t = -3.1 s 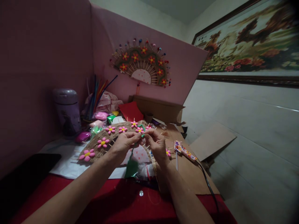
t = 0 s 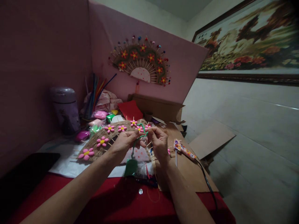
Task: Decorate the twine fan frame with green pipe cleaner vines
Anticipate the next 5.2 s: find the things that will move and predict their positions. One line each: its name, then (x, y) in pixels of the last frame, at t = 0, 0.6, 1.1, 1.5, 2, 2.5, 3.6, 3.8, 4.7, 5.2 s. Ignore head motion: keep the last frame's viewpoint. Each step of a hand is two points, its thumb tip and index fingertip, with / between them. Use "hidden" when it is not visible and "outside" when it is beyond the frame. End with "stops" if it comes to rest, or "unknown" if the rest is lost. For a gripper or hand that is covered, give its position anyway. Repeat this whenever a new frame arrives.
left hand: (142, 130)/(146, 137) (145, 136)/(147, 134) (147, 141)/(148, 136) (147, 140)/(148, 137) (147, 135)/(149, 142) (147, 137)/(149, 139) (146, 135)/(146, 135) (146, 137)/(144, 136) (144, 132)/(145, 138) (145, 138)/(142, 137)

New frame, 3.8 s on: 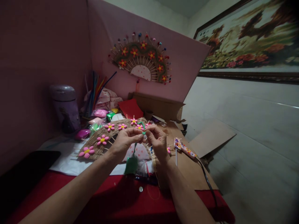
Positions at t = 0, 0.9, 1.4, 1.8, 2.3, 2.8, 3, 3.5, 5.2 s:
green pipe cleaner vine: (143, 133) (142, 135) (142, 135) (143, 132) (143, 132) (140, 134) (143, 131) (143, 131) (95, 124)
patterned hot glue gun: (184, 148) (184, 148) (184, 148) (184, 148) (184, 148) (184, 148) (184, 148) (184, 148) (147, 127)
left hand: (146, 135)/(144, 135) (144, 131)/(145, 136) (145, 137)/(143, 135) (145, 134)/(143, 135) (144, 132)/(143, 137) (142, 128)/(144, 136) (145, 132)/(144, 138) (145, 132)/(146, 137) (91, 112)/(95, 113)
right hand: (146, 131)/(145, 132) (146, 131)/(144, 132) (145, 132)/(143, 131) (146, 131)/(145, 131) (146, 130)/(146, 133) (145, 131)/(145, 133) (146, 131)/(145, 134) (149, 127)/(143, 126) (142, 133)/(149, 140)

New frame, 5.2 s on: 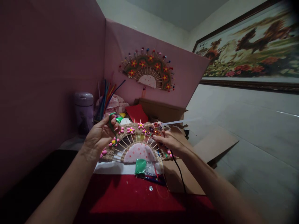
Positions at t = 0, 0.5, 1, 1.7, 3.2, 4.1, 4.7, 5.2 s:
green pipe cleaner vine: (112, 126) (117, 129) (117, 130) (117, 130) (117, 131) (116, 131) (117, 131) (109, 129)
patterned hot glue gun: (157, 130) (149, 127) (149, 127) (150, 127) (149, 127) (146, 126) (144, 124) (148, 124)
left hand: (109, 116)/(113, 117) (116, 124)/(119, 124) (116, 124)/(120, 124) (117, 124)/(120, 125) (117, 124)/(121, 125) (116, 124)/(120, 125) (117, 124)/(121, 125) (107, 122)/(110, 121)
right hand: (153, 135)/(158, 141) (145, 134)/(151, 139) unknown

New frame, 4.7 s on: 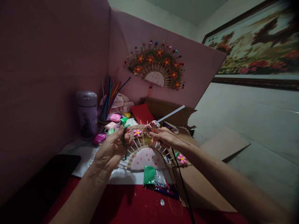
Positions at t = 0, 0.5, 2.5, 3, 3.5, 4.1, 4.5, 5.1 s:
green pipe cleaner vine: (124, 136) (115, 133) (115, 129) (115, 129) stops
patterned hot glue gun: (154, 128) (159, 127) (166, 131) (165, 130) (164, 129) (164, 128) (160, 127) (159, 126)
twine fan frame with pink flowers: (144, 144) (144, 144) (154, 147) stops
left hand: (123, 127)/(129, 129) (112, 124)/(117, 124) (123, 129)/(123, 130) (120, 129)/(121, 128) unknown
right hand: (148, 132)/(155, 139) (153, 131)/(159, 138) (160, 134)/(168, 143) (159, 134)/(167, 143) (157, 132)/(167, 140) (158, 132)/(166, 140) (154, 131)/(161, 138) (152, 129)/(160, 137)

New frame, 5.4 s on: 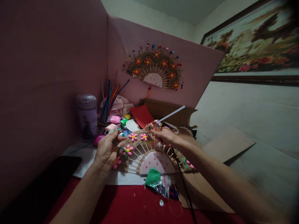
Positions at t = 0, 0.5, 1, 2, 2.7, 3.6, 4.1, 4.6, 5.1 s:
patterned hot glue gun: (155, 127) (153, 126) (150, 126) (149, 126) (150, 127) (150, 130) (150, 132) (151, 135) (150, 137)
right hand: (149, 130)/(159, 139) (147, 130)/(155, 138) (145, 130)/(152, 138) (145, 130)/(151, 139) (145, 131)/(150, 138) (146, 135)/(151, 140) (145, 137)/(154, 145) (144, 140)/(156, 149) (144, 142)/(157, 149)

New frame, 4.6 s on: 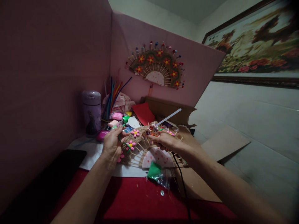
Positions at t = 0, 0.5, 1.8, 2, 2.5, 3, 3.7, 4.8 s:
patterned hot glue gun: (153, 131) (153, 133) (149, 134) (150, 134) (150, 134) (147, 134) (141, 133) (145, 133)
right hand: (147, 135)/(158, 144) (146, 137)/(159, 144) (142, 140)/(154, 148) (144, 139)/(156, 146) (144, 141)/(155, 147) (141, 140)/(152, 146) (136, 138)/(147, 144) (138, 138)/(149, 144)

